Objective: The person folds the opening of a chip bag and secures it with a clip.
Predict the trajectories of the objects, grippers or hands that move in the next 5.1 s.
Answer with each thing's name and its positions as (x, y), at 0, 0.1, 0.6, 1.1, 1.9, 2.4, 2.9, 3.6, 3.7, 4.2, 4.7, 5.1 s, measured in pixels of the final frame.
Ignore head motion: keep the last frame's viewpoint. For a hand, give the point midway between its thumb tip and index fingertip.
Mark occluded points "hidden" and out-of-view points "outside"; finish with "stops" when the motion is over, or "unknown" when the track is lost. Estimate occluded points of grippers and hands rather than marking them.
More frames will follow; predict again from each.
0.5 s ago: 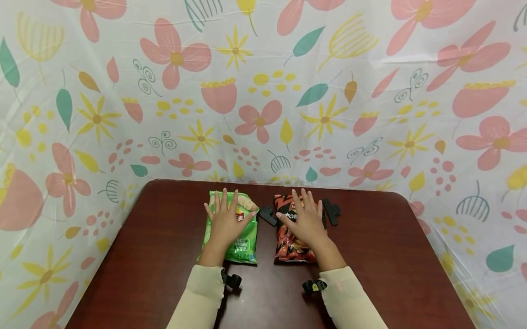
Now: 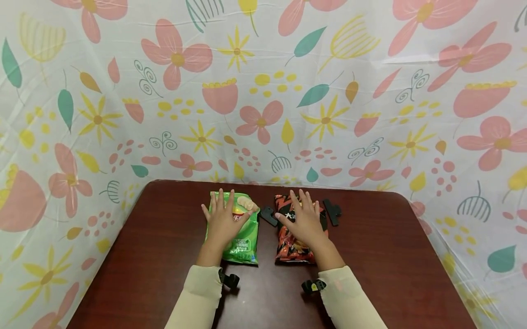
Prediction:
left hand: (250, 201) (250, 201) (245, 202) (238, 208) (231, 213) (229, 214) (229, 215) (228, 215) (228, 215) (227, 214) (226, 212) (226, 209)

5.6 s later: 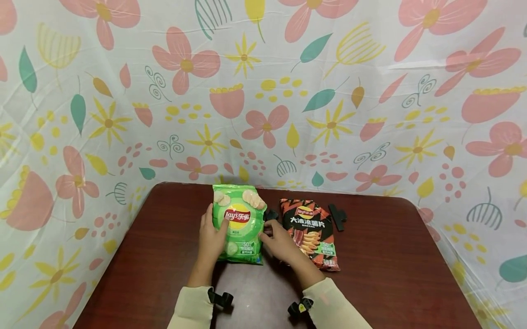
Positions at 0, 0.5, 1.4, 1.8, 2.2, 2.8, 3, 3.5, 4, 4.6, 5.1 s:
left hand: (228, 210) (227, 208) (228, 206) (228, 207) (226, 206) (220, 202) (223, 199) (238, 194) (251, 190) (259, 191) (259, 192)
right hand: (269, 228) (270, 224) (271, 213) (270, 212) (268, 212) (269, 214) stops

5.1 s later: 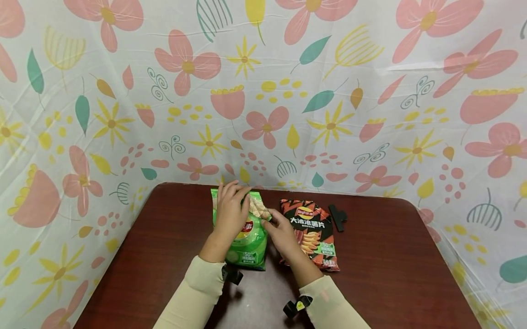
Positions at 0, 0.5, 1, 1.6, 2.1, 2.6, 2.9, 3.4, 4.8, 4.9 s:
right hand: (268, 217) (269, 216) (266, 212) (275, 210) (273, 213) (265, 215) (265, 217) (265, 218) (264, 227) (264, 228)

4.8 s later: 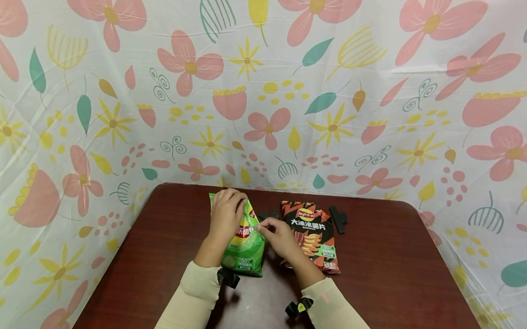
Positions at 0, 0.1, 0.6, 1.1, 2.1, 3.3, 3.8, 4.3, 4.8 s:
right hand: (265, 228) (265, 229) (266, 234) (266, 234) (272, 223) stops

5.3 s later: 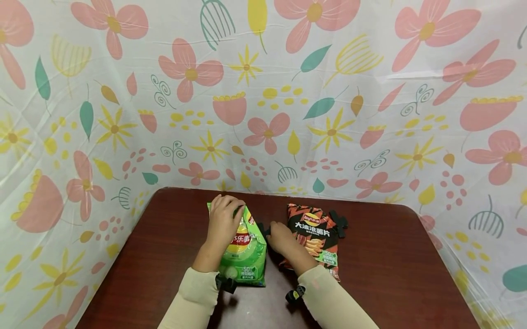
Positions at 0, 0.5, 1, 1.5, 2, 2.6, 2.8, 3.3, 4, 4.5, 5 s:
right hand: (276, 231) (275, 232) (275, 229) (275, 226) (273, 222) (273, 222) (273, 222) (276, 221) (276, 219) (274, 218) (272, 219)

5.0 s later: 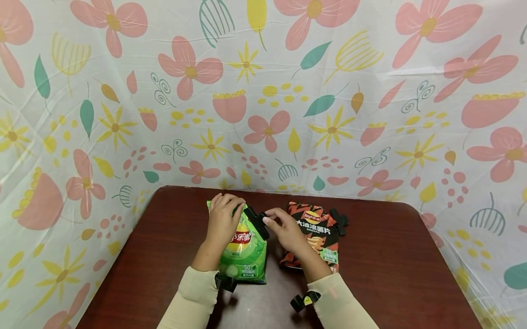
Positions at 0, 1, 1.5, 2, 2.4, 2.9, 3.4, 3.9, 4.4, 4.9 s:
green Lay's chip bag: (238, 243) (238, 243) (239, 243) (238, 244) (239, 243) (238, 242) (240, 239) (242, 236) (246, 233) (248, 232)
black bag clip: (258, 222) (256, 221) (256, 221) (257, 222) (257, 222) (257, 221) (259, 220) (260, 218) (264, 216) (267, 215)
left hand: (254, 204) (253, 204) (253, 201) (244, 194) (232, 189) (226, 194) (223, 205) (229, 213) (235, 219) (239, 222)
right hand: (272, 217) (270, 217) (269, 217) (270, 216) (271, 216) (272, 214) (273, 213) (275, 212) (279, 210) (282, 209)

